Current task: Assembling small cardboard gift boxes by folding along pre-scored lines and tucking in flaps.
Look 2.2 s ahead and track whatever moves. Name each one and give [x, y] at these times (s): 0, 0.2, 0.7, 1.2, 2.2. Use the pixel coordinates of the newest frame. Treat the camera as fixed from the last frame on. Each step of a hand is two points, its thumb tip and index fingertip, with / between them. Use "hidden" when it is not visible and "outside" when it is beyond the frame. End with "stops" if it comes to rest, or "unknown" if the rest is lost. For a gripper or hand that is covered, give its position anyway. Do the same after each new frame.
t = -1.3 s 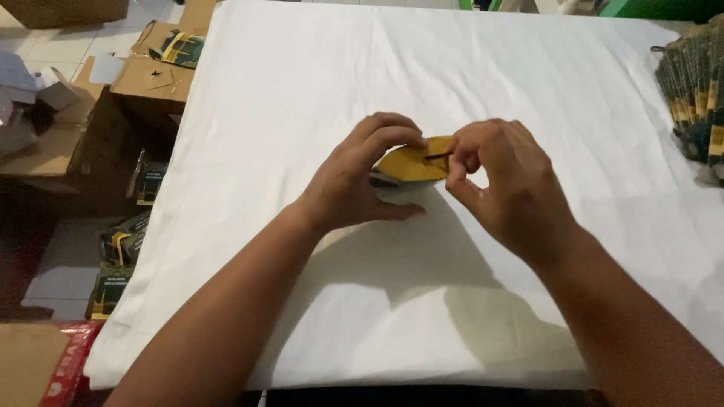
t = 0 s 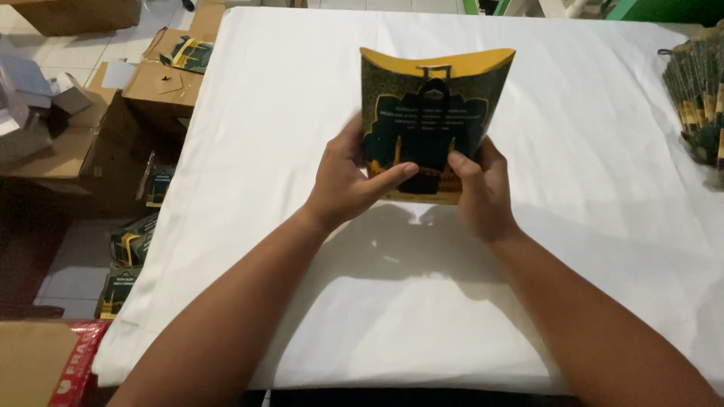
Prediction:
dark green and gold pillow gift box: [430, 124] [435, 111] [439, 135] [437, 144] [83, 220]
left hand: [416, 166]/[383, 108] [421, 160]/[380, 104] [399, 147]/[412, 123] [420, 210]/[409, 155] [57, 249]/[42, 247]
right hand: [455, 155]/[444, 137] [436, 160]/[451, 118] [460, 138]/[461, 124] [462, 141]/[455, 140] unknown

